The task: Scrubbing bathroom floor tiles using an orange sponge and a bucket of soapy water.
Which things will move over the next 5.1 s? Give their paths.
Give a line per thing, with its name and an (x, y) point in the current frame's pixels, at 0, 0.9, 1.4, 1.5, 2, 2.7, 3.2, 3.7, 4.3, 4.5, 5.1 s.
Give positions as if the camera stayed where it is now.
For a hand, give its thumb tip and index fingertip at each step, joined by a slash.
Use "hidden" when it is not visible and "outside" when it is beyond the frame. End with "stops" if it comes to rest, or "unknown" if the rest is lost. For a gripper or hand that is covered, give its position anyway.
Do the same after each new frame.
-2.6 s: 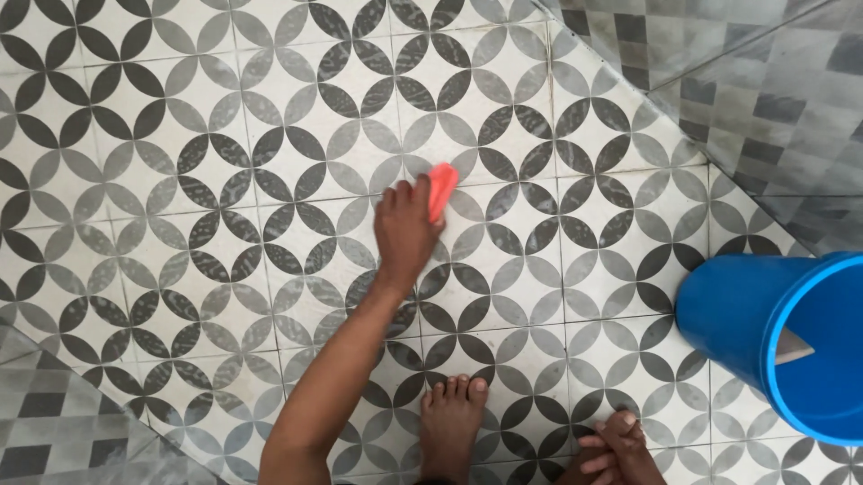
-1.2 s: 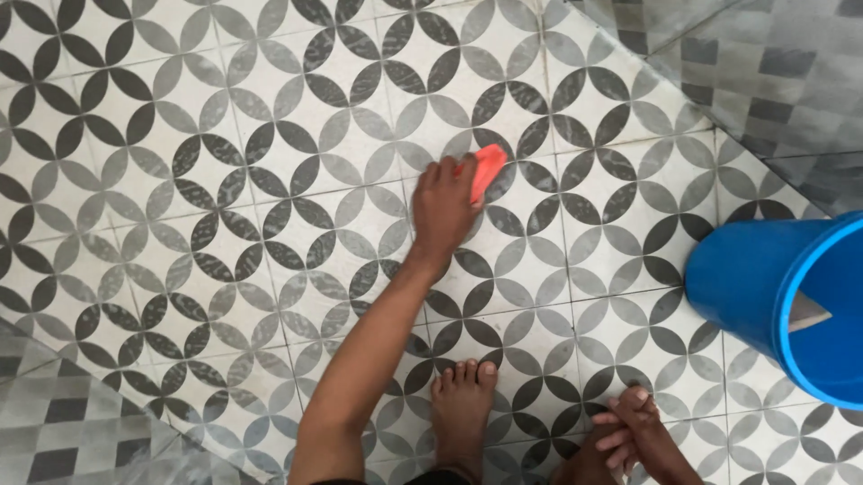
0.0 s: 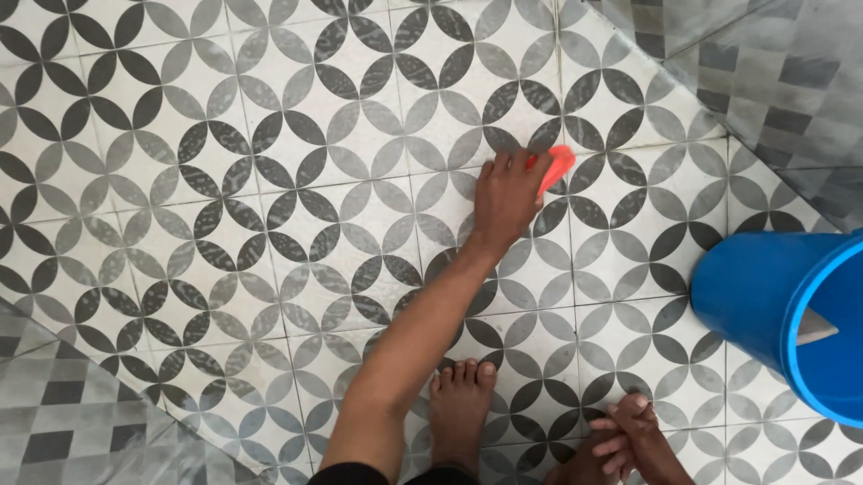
orange scrubbing sponge: (543, 172) (448, 186) (550, 174) (562, 192) (549, 228) (430, 181) (521, 194) (578, 205) (574, 183) (588, 208) (558, 165)
left hand: (533, 184)/(543, 156) (453, 209)/(438, 165) (542, 195)/(545, 159) (555, 199)/(558, 176) (538, 246)/(551, 219) (436, 204)/(417, 166) (515, 215)/(513, 184) (573, 210)/(579, 197) (569, 184)/(574, 167) (588, 207)/(591, 195) (549, 170)/(554, 152)

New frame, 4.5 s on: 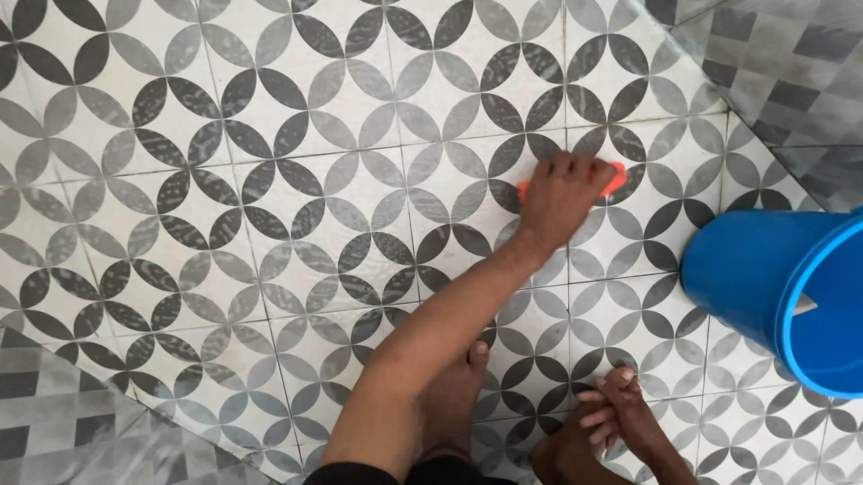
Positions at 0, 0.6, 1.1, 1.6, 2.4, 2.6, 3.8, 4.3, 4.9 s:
orange scrubbing sponge: (589, 181) (561, 132) (558, 188) (563, 171) (552, 218) (551, 211) (548, 147) (413, 81) (217, 98)
left hand: (588, 179)/(594, 167) (551, 137)/(559, 117) (557, 190)/(565, 177) (562, 171)/(571, 157) (576, 216)/(578, 201) (569, 211)/(572, 200) (544, 148)/(548, 135) (416, 112)/(399, 57) (254, 128)/(178, 85)

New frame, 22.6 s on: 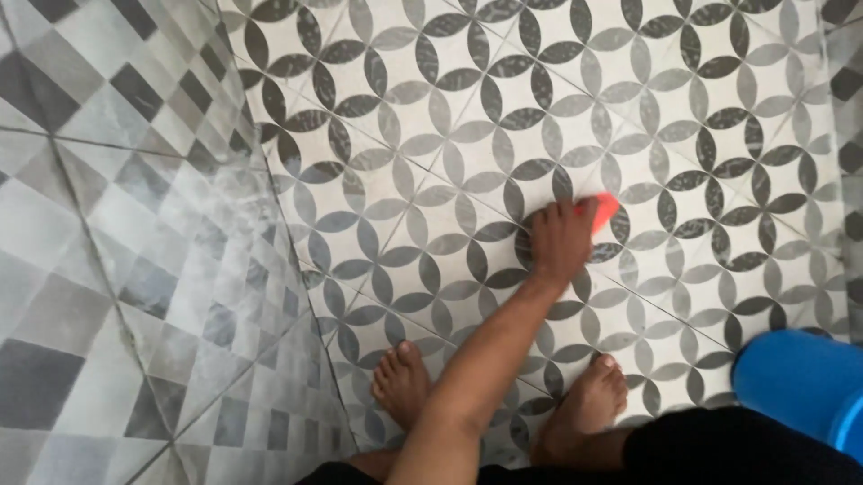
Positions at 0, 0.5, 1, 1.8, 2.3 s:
orange scrubbing sponge: (595, 214) (519, 148) (557, 175) (510, 71) (672, 198)
left hand: (581, 230)/(582, 201) (524, 175)/(505, 143) (555, 196)/(544, 161) (521, 105)/(496, 70) (658, 216)/(669, 178)

